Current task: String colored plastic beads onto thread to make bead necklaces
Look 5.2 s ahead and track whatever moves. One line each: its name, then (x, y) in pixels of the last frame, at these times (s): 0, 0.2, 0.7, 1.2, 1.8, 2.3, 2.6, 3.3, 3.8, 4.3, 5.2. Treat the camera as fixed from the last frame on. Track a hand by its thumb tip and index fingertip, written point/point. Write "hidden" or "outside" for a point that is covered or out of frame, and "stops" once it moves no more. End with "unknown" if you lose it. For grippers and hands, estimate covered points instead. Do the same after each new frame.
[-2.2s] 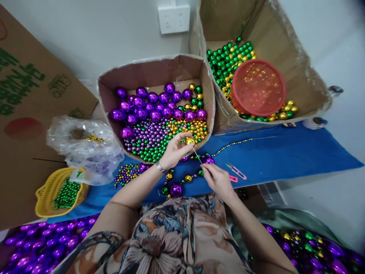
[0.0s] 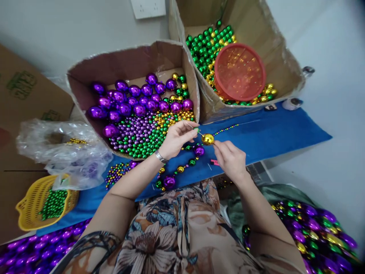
large gold bead: (208, 139) (210, 141) (202, 144) (204, 153) (201, 151) (199, 152) (198, 152) (197, 152) (197, 154) (196, 156) (205, 157)
small green bead: (196, 129) (204, 135) hidden hidden hidden hidden hidden hidden hidden hidden hidden
left hand: (198, 132)/(197, 127) (204, 134)/(204, 132) (202, 139)/(201, 138) (175, 127)/(177, 126) (167, 119)/(169, 119) (170, 119)/(171, 116) (171, 119)/(173, 119) (147, 125)/(148, 121) (176, 129)/(179, 130) (178, 128)/(178, 134) (189, 154)/(191, 152)
right hand: (215, 148)/(211, 142) (215, 147)/(212, 143) (204, 149)/(202, 149) (208, 159)/(205, 158) (205, 158)/(202, 157) (203, 159)/(200, 158) (203, 159)/(200, 158) (201, 160)/(198, 159) (202, 161)/(198, 159) (202, 163)/(197, 160) (205, 162)/(203, 166)

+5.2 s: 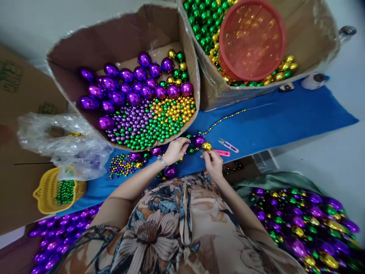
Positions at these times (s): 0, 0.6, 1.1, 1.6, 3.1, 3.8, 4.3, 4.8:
purple, green and gold bead necklace: (181, 158) (184, 160) (184, 160) (182, 160) (181, 158) (187, 155) (180, 157) (172, 166)
large gold bead: (206, 147) (246, 150) (234, 150) (210, 155) hidden (206, 147) (186, 145) hidden
small purple bead: hidden hidden (194, 135) (194, 134) hidden (208, 140) hidden hidden
left hand: (188, 145)/(191, 143) (189, 144)/(192, 143) (195, 135)/(195, 131) (194, 133)/(194, 129) (220, 139)/(216, 141) (214, 132)/(212, 134) (189, 121)/(189, 124) (188, 138)/(186, 145)
right hand: (206, 153)/(204, 156) (236, 160)/(231, 158) (230, 161)/(226, 163) (215, 163)/(211, 162) (274, 120)/(266, 123) (252, 110)/(248, 107) (241, 112)/(234, 104) (184, 130)/(176, 128)

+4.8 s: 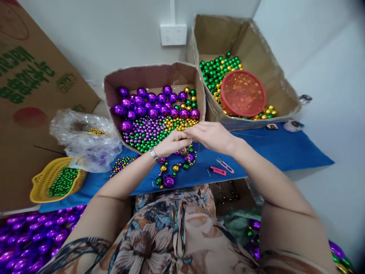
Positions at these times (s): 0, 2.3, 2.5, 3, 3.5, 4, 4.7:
purple, green and gold bead necklace: (178, 164) (177, 159) (177, 159) (180, 158) (177, 157) (173, 158) (174, 159)
left hand: (195, 142)/(192, 149) (213, 132)/(205, 134) (207, 124)/(200, 132) (202, 121)/(199, 129) (196, 126)/(199, 123) (196, 134)/(204, 133) (191, 135)/(198, 131)
right hand: (192, 136)/(186, 135) (143, 109)/(157, 112) (175, 101)/(181, 99) (202, 130)/(202, 127) (207, 138)/(206, 137) (203, 123)/(196, 131) (198, 131)/(195, 130)

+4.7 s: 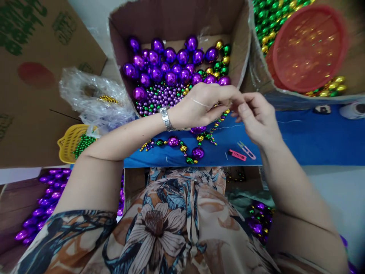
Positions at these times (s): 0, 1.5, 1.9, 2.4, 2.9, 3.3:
purple, green and gold bead necklace: (198, 139) (205, 140) (204, 140) (209, 138) (216, 136) (215, 140)
large gold bead: hidden hidden hidden (213, 113) (222, 105) (230, 106)
left hand: (229, 111)/(242, 105) (239, 108)/(247, 97) (232, 104)/(230, 101) (228, 62)/(213, 83) (233, 61)/(214, 84) (297, 41)/(253, 76)
right hand: (240, 105)/(232, 104) (238, 118)/(223, 120) (245, 103)/(238, 111) (249, 107)/(241, 117) (320, 70)/(289, 95) (253, 102)/(248, 99)

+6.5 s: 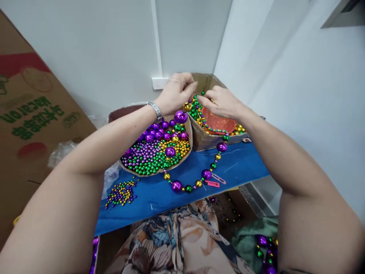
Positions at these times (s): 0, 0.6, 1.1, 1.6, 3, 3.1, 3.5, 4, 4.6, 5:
purple, green and gold bead necklace: (194, 151) (200, 154) (197, 156) (192, 160) (192, 153) (193, 152) (195, 153) (196, 153) (186, 167) (187, 166)
large gold bead: (187, 107) (190, 110) (185, 116) (184, 119) (187, 126) (188, 125) (192, 128) (195, 135) (184, 151) (180, 158)
small purple bead: hidden hidden hidden hidden (190, 119) (192, 119) (196, 121) (200, 128) hidden hidden
left hand: (202, 86)/(193, 91) (201, 92)/(197, 98) (191, 95)/(189, 95) (183, 100)/(182, 102) (194, 107)/(191, 112) (196, 106)/(193, 111) (200, 106)/(197, 112) (202, 111)/(202, 120) (189, 144)/(185, 150) (183, 160)/(181, 165)
right hand: (198, 100)/(206, 104) (192, 107)/(204, 102) (198, 111)/(201, 114) (197, 123)/(200, 113) (210, 132)/(216, 115) (213, 134)/(218, 117) (216, 145)/(218, 130) (194, 184)/(192, 179) (201, 175)/(194, 170) (185, 170)/(182, 169)

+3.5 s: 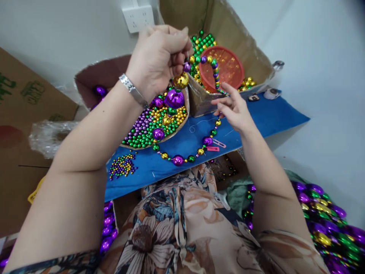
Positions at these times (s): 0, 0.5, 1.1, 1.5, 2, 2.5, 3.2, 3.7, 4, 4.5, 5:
purple, green and gold bead necklace: (188, 118) (189, 117) (180, 136) (181, 135) (179, 137) stops
large gold bead: (181, 80) (185, 91) (176, 117) (172, 126) (176, 127) (180, 129) (180, 133) (180, 134) (181, 133) (181, 134) (181, 127)
small purple bead: (186, 67) (192, 77) hidden hidden hidden hidden hidden hidden hidden hidden (179, 132)
left hand: (191, 34)/(186, 45) (195, 40)/(194, 58) (180, 108)/(177, 117) (176, 128)/(174, 134) (175, 131)/(175, 135) (178, 128)/(179, 132) (178, 131)/(178, 125) (172, 136)/(179, 137) (176, 138)/(183, 132) (175, 136)/(175, 139) (158, 123)/(158, 134)
right hand: (217, 105)/(220, 84) (192, 152)/(190, 147) (198, 144)/(190, 139) (181, 139)/(177, 138) (179, 138)/(176, 134) (191, 126)/(190, 129) (182, 130)/(182, 131) (183, 135)/(185, 141) (182, 135)/(185, 142) (188, 133)/(191, 139) (203, 124)/(201, 135)

